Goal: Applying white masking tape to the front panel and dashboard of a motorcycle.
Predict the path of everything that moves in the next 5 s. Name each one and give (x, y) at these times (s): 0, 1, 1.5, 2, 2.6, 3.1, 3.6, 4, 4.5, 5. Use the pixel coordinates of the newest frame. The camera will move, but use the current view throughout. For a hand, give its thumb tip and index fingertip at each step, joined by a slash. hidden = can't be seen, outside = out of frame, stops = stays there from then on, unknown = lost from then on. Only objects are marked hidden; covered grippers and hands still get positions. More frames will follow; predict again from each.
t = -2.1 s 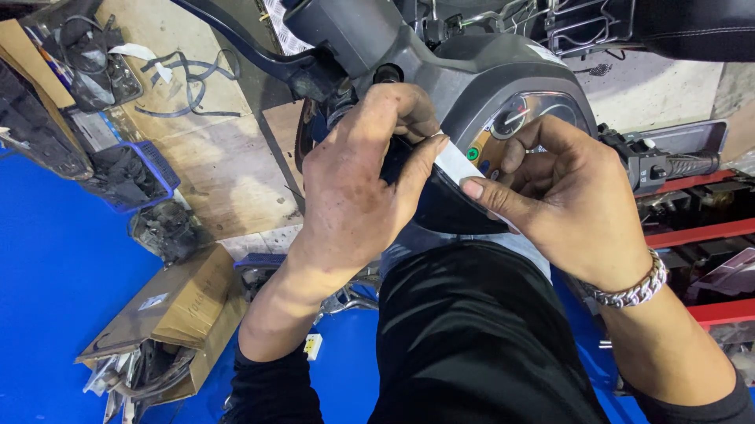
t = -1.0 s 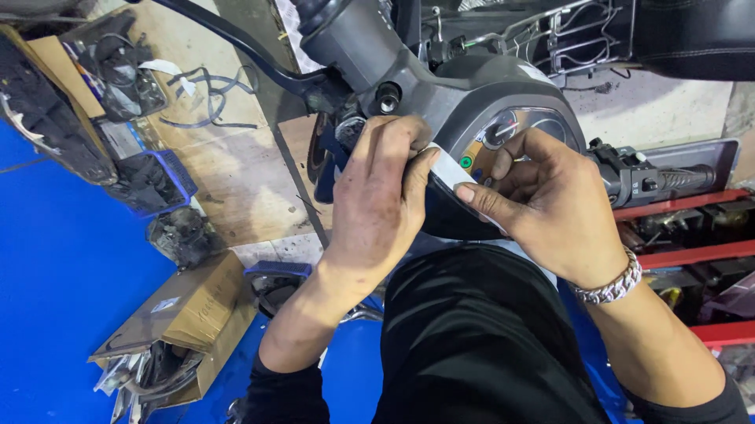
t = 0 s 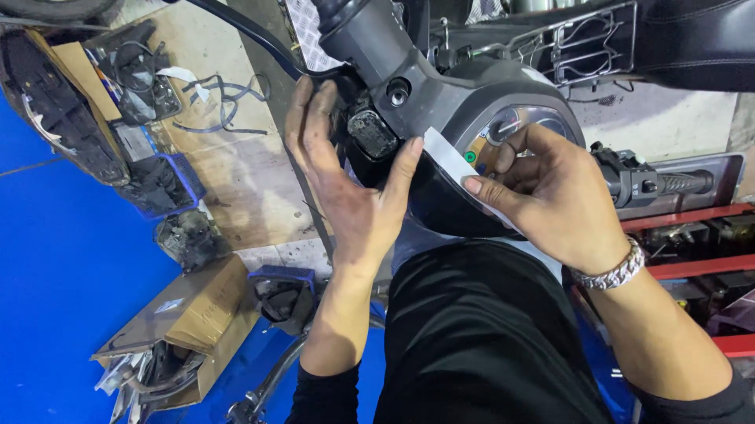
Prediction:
first strip of white masking tape: (458, 166) (446, 168) (444, 165) (443, 161) (443, 162) (441, 161) (442, 165) stops
left hand: (425, 141)/(332, 90) (466, 160)/(366, 76) (466, 157)/(366, 74) (466, 169)/(364, 74) (463, 170)/(365, 76) (472, 178)/(359, 80) (466, 177)/(354, 82) (469, 179)/(355, 83) (469, 182)/(351, 87) (474, 181)/(350, 92)
right hand: (476, 190)/(503, 178) (473, 198)/(503, 182) (469, 194)/(504, 181) (469, 192)/(502, 179) (473, 200)/(503, 184) (470, 199)/(503, 185) (482, 206)/(509, 189) (480, 207)/(510, 190) (476, 207)/(507, 191) (486, 212)/(515, 192)

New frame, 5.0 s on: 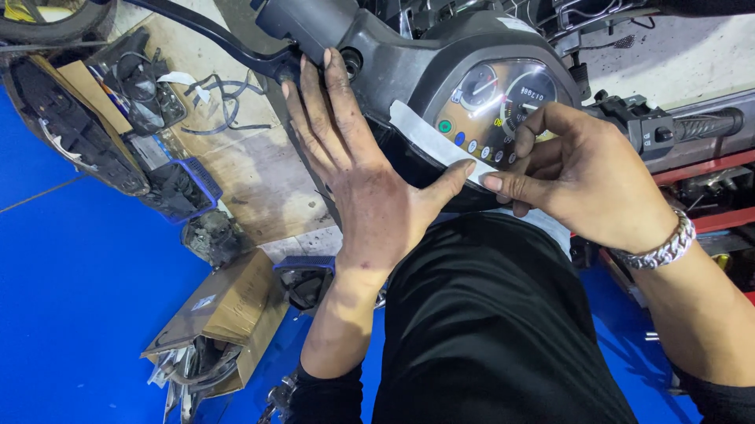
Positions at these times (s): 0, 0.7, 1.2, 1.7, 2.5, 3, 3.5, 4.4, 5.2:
right hand: (495, 188)/(526, 164) (491, 182)/(521, 163) (503, 188)/(529, 162) (500, 192)/(520, 168) (496, 206)/(503, 188) (512, 195)/(513, 173) (508, 188)/(507, 179) (507, 185)/(511, 180) (495, 201)/(515, 167)

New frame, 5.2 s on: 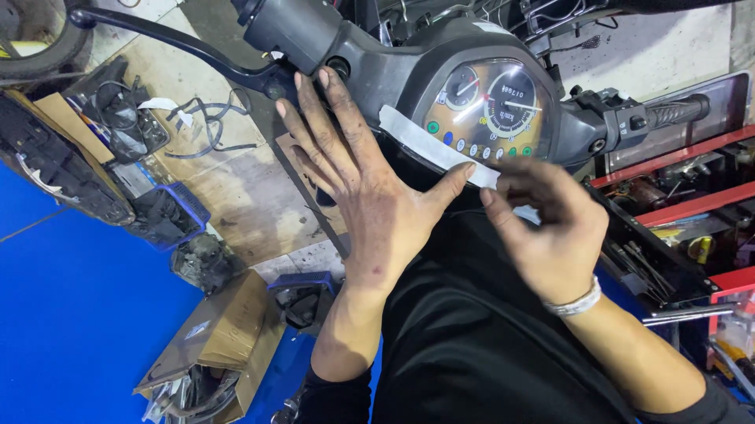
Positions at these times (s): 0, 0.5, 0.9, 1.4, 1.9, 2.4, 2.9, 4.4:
left hand: (481, 163)/(330, 86) (478, 164)/(327, 86) (475, 155)/(329, 89) (437, 130)/(318, 86) (461, 141)/(323, 86) (478, 158)/(318, 89) stops
right hand: (490, 199)/(507, 164) (511, 178)/(499, 193) (491, 187)/(492, 190) (485, 185)/(488, 186) (488, 181)/(490, 184) (485, 178)/(495, 186) (485, 184)/(491, 192) (487, 183)/(498, 163)

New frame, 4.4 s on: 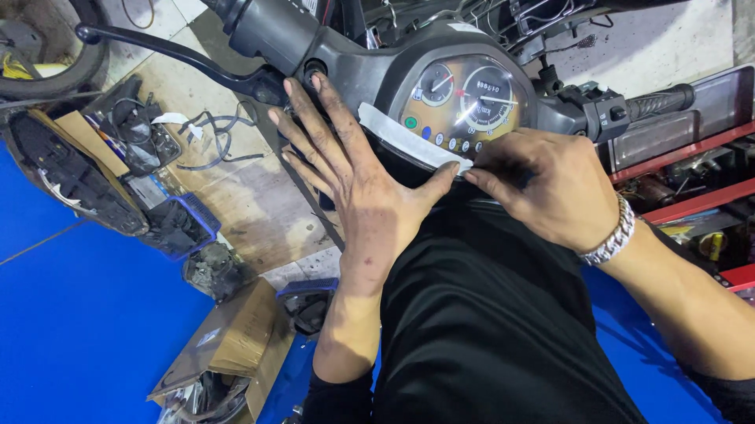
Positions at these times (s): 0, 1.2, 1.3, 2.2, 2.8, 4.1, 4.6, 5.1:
first strip of white masking tape: (412, 144) (399, 142) (396, 139) (391, 125) (375, 124) (346, 119) stops
left hand: (471, 160)/(321, 87) (472, 170)/(341, 109) (470, 174)/(341, 115) (464, 178)/(345, 133) (437, 166)/(335, 153) (425, 143)/(344, 160) (714, 9)/outside outside
right hand: (478, 178)/(488, 158) (475, 163)/(483, 151) (475, 164)/(482, 147) (460, 155)/(469, 140) (451, 156)/(459, 140) (556, 57)/(557, 33) outside (711, 151)/(719, 112)

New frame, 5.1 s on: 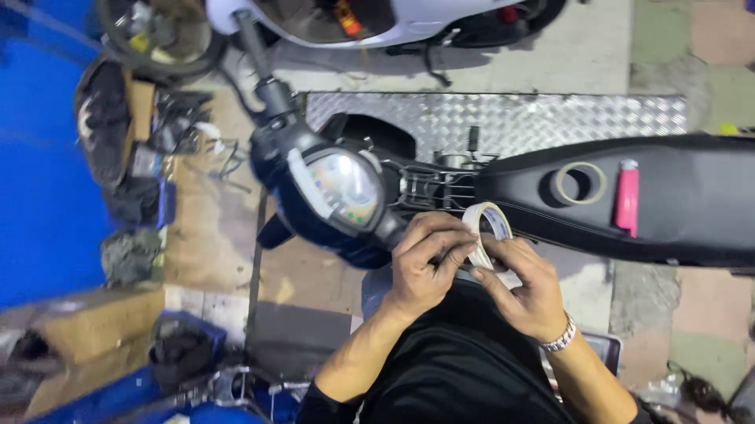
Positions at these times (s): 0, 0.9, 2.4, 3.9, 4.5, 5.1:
roll of white masking tape: (487, 233) (434, 261) (455, 155) hidden hidden hidden
second strip of white masking tape: hidden (415, 289) (358, 225) (338, 231) stops
left hand: (475, 241)/(474, 237) (373, 297)/(372, 304) (297, 216)/(288, 207) (328, 217)/(283, 202) (328, 218)/(282, 204) (332, 222)/(282, 204)
right hand: (474, 270)/(478, 249) (462, 268)/(460, 273) (354, 220)/(356, 219) (345, 227)/(353, 228) (341, 229)/(353, 228) (338, 231)/(350, 232)

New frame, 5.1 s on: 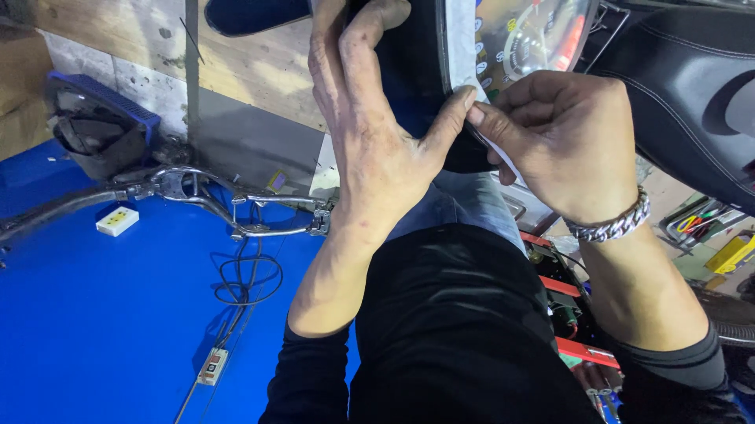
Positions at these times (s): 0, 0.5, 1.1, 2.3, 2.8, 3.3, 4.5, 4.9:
second strip of white masking tape: (484, 124) (489, 119) (487, 111) (494, 118) (494, 116) (488, 110) stops
left hand: (475, 94)/(399, 12) (477, 89)/(397, 8) (473, 89)/(387, 4) (485, 101)/(393, 5) (484, 103)/(400, 7) (480, 106)/(398, 11) (489, 111)/outside (488, 114)/outside
right hand: (474, 116)/(493, 122) (491, 133)/(502, 139) (489, 123)/(504, 133) (492, 140)/(509, 136) (498, 132)/(511, 146) (490, 131)/(504, 144) (492, 133)/(505, 155) (495, 137)/(508, 159)

